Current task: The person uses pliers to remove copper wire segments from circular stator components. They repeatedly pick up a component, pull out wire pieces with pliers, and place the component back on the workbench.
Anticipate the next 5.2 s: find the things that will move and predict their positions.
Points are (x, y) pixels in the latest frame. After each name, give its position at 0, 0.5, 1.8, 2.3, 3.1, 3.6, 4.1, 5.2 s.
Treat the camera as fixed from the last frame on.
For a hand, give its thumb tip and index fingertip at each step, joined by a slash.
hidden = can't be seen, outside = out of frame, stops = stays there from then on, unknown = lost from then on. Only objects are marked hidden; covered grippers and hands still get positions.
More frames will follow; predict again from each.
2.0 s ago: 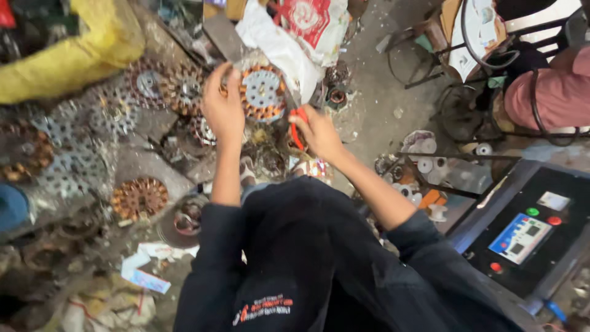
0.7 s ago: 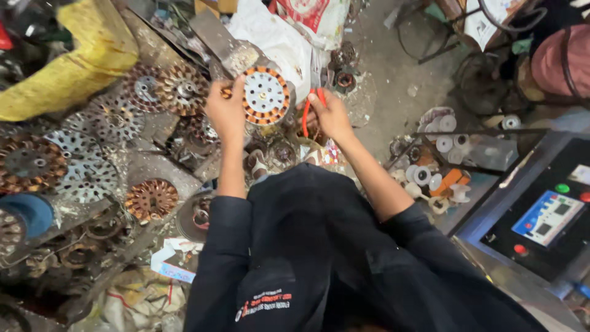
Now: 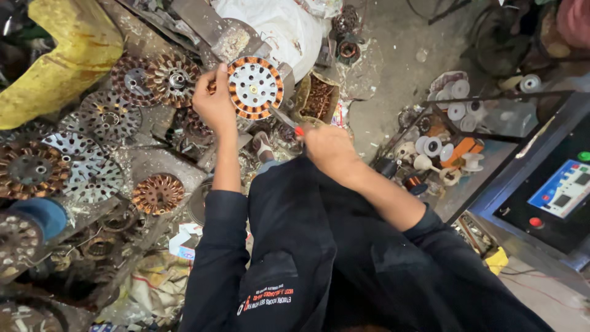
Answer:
red-handled pliers: (296, 128) (290, 119) (339, 126) (353, 139) (333, 140) (273, 153) (305, 136) (298, 129)
silver stator with copper coils: (254, 88) (265, 84) (264, 75) (260, 86) (255, 82) (271, 79) stops
bunch of copper wire pieces: (212, 87) (222, 90) (220, 87) (228, 98) (239, 113) (252, 135) hidden (234, 108)
left hand: (223, 65)/(221, 69) (225, 71)/(232, 81) (225, 65)/(228, 72) (220, 77)/(231, 86) (222, 90)/(230, 90) (236, 122)/(246, 125) (224, 68)/(226, 71) (210, 86)/(225, 85)
right hand: (303, 139)/(309, 134) (286, 123)/(293, 116) (337, 130)/(337, 134) (349, 142)/(348, 143) (329, 146)/(327, 148) (277, 161)/(283, 156) (302, 143)/(310, 140) (294, 136)/(295, 138)

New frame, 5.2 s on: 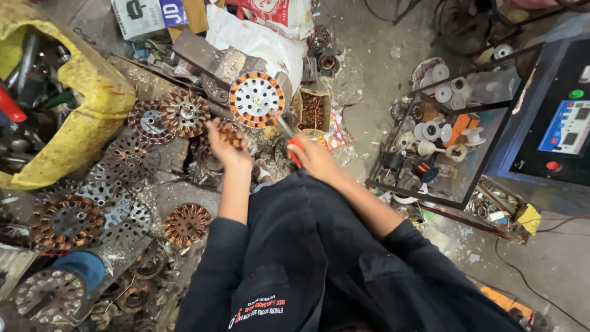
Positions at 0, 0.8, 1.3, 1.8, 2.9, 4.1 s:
red-handled pliers: (292, 139) (307, 134) (291, 127) (289, 130) (294, 142) (262, 162)
bunch of copper wire pieces: (230, 136) (223, 125) (229, 102) (224, 123) (223, 133) (233, 142)
left hand: (205, 122)/(218, 117) (206, 99)/(213, 108) (237, 100)/(232, 89) (230, 112)/(227, 104) (214, 103)/(216, 105) (206, 129)/(217, 126)
right hand: (290, 146)/(292, 148) (305, 145)/(309, 144) (293, 144)/(297, 149) (288, 136)/(292, 138) (295, 150)/(303, 146) (266, 170)/(270, 162)

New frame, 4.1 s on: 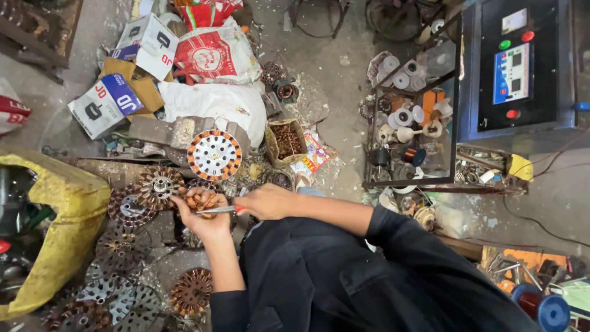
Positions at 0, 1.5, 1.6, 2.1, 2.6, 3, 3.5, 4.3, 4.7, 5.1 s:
red-handled pliers: (233, 208) (251, 184) (251, 172) (256, 176) (265, 171) (246, 195) (264, 181) (249, 175) (225, 206) (265, 198)
silver stator with copper coils: (214, 155) (213, 163) (215, 158) (218, 161) (214, 155) (214, 155) (214, 155) (209, 155) (268, 99) (268, 99)
bunch of copper wire pieces: (202, 200) (187, 187) (194, 186) (216, 192) (209, 193) (196, 193) (188, 192) (201, 189) (194, 200) (154, 270)
left hand: (172, 198)/(180, 192) (192, 170)/(190, 168) (196, 171)/(190, 170) (195, 174)/(197, 171) (184, 179)/(195, 174) (171, 199)/(183, 186) (169, 174)/(174, 178) (184, 173)/(179, 170) (168, 203)/(173, 189) (149, 262)/(147, 249)
right hand: (239, 215)/(241, 205) (254, 178)/(251, 186) (254, 175)/(251, 184) (255, 181)/(260, 184) (263, 179)/(265, 182) (250, 203)/(253, 198) (268, 188)/(273, 183) (250, 181)/(254, 180) (235, 211)/(238, 203) (268, 202)/(268, 198)

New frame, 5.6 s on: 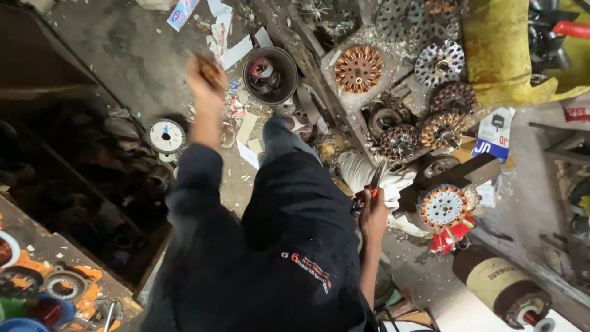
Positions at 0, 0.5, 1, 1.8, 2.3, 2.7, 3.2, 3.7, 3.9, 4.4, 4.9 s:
red-handled pliers: (373, 187) (388, 188) (403, 172) (431, 147) (433, 147) (433, 148) (411, 130) (429, 152) (437, 157) (416, 147) (414, 131)
silver stator with copper coils: (443, 207) (443, 207) (443, 207) (438, 75) (428, 77) (431, 83) (443, 80) (449, 83) (478, 96) (470, 91) (467, 90)
left hand: (185, 47)/(197, 64) (262, 71)/(259, 75) outside (481, 51)/(482, 43) (481, 58)/(480, 56) (486, 61)/(484, 59) (488, 59)/(488, 57) (492, 63)/(492, 54) (493, 110)/(502, 94) (500, 27)/(486, 38) (491, 59)/(484, 59)
right hand: (368, 192)/(368, 192) (382, 190)/(379, 189) (404, 175)/(398, 173) (424, 151)/(429, 150) (430, 152)/(432, 153) (432, 154)/(436, 153) (408, 133)/(403, 130) (428, 145)/(425, 142) (433, 148)/(432, 145) (412, 148)/(411, 150) (418, 128)/(408, 121)

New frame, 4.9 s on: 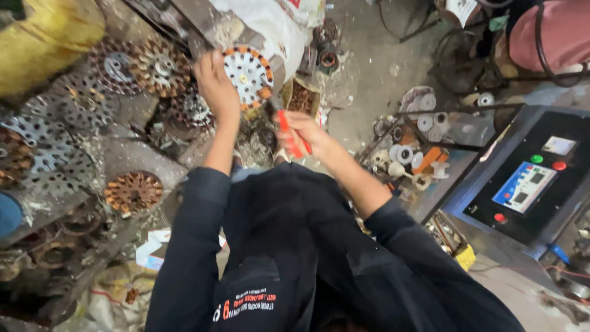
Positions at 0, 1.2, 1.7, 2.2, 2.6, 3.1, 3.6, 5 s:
red-handled pliers: (281, 120) (296, 122) (275, 114) (296, 112) (280, 130) (292, 122) (284, 137) (262, 140)
silver stator with copper coils: (243, 78) (249, 70) (247, 73) (254, 66) (254, 66) (250, 69) (257, 85) (256, 70)
second bunch of copper wire pieces: hidden hidden hidden (208, 94) (213, 90) hidden hidden (236, 107)
left hand: (216, 54)/(220, 51) (210, 57)/(210, 54) (218, 59)/(217, 51) (182, 79)/(202, 76) (194, 67)/(207, 81) (218, 46)/(213, 42) (234, 63)/(230, 57) (218, 79)/(226, 97)
right hand: (277, 118)/(270, 123) (293, 129)/(299, 129) (277, 109)/(273, 114) (291, 115)/(288, 119) (278, 138)/(284, 136) (290, 128)/(296, 125) (283, 136)/(280, 141) (261, 147)/(266, 141)

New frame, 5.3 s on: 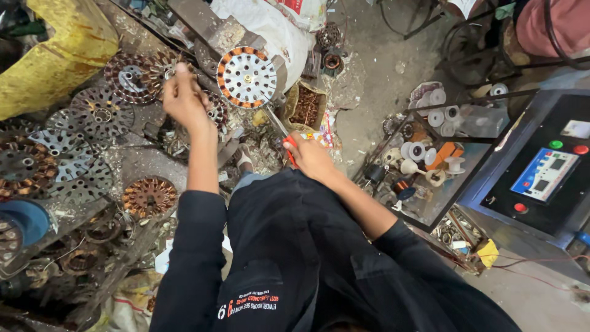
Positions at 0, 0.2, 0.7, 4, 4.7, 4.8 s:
red-handled pliers: (287, 137) (285, 136) (294, 117) (412, 102) (292, 133) (292, 134)
silver stator with copper coils: (246, 77) (246, 81) (275, 80) (272, 72) (259, 72) (260, 73)
second bunch of copper wire pieces: (202, 97) (205, 76) hidden hidden (220, 73) (223, 74)
left hand: (185, 66)/(196, 79) (220, 62)/(210, 56) (248, 69)/(242, 63) (195, 15)/(199, 25) (237, 64)/(230, 58) (238, 65)/(230, 57)
right hand: (285, 144)/(291, 142) (283, 143)/(290, 140) (291, 116)/(285, 124) (419, 94)/(412, 94) (293, 141)/(294, 137) (293, 141)/(294, 138)

